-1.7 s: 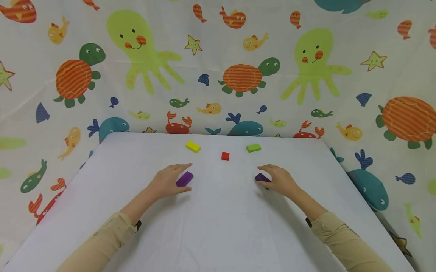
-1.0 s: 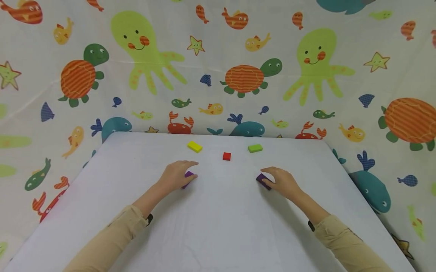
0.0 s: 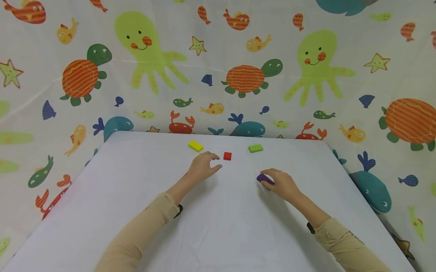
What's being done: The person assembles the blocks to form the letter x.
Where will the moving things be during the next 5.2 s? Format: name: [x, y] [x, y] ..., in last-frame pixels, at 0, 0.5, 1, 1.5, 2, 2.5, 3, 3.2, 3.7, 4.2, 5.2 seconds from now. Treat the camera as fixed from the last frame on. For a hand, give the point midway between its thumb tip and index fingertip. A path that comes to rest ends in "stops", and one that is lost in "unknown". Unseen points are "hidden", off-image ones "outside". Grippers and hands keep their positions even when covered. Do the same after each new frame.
small red square block: [228, 156] [228, 156] [228, 156] [228, 156] [230, 154] [230, 155] [229, 154] [228, 154] [226, 155] [222, 157] [225, 172]
left hand: [217, 163] [220, 154] [225, 149] [225, 151] [227, 155] [227, 158] [224, 155] [224, 154] [223, 155] [221, 157] [224, 174]

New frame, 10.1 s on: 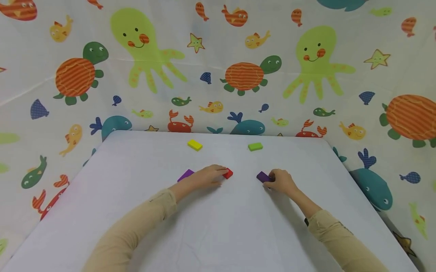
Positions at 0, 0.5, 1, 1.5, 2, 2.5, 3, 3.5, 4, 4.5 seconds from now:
dark purple rectangular block: [264, 178] [264, 178] [264, 179] [263, 178] [257, 178] [247, 177] [240, 178] [236, 179] stops
right hand: [264, 182] [263, 182] [264, 183] [264, 183] [256, 182] [246, 179] [238, 181] [234, 182] stops

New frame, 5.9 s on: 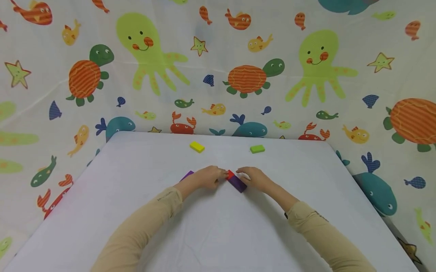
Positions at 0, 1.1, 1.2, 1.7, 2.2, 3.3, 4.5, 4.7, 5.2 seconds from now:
bright purple rectangular block: [188, 176] [188, 176] [188, 176] [188, 176] [188, 176] [189, 178] [207, 179] [211, 181] [218, 181]
left hand: [220, 180] [220, 179] [221, 179] [210, 169] [193, 173] [182, 182] [201, 184] [205, 184] [211, 185]

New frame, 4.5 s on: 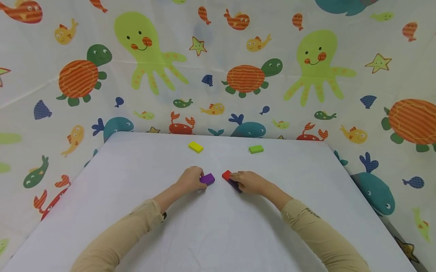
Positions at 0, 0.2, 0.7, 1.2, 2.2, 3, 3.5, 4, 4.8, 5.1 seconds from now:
bright purple rectangular block: [206, 180] [210, 181] [217, 181] [220, 182] stops
left hand: [200, 184] [204, 184] [211, 185] [214, 186] [215, 187] [216, 187] [217, 187] [216, 186] [221, 182] [219, 180]

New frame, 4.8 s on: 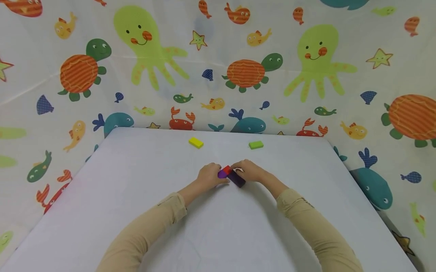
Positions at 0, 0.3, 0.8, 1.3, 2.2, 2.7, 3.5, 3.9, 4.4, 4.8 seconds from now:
left hand: [221, 177] [220, 176] [223, 178] [229, 181] [229, 184] [230, 183] stops
right hand: [230, 171] [229, 170] [232, 163] [235, 162] [238, 159] [239, 157] [245, 152] [251, 146] [251, 146] [253, 143]

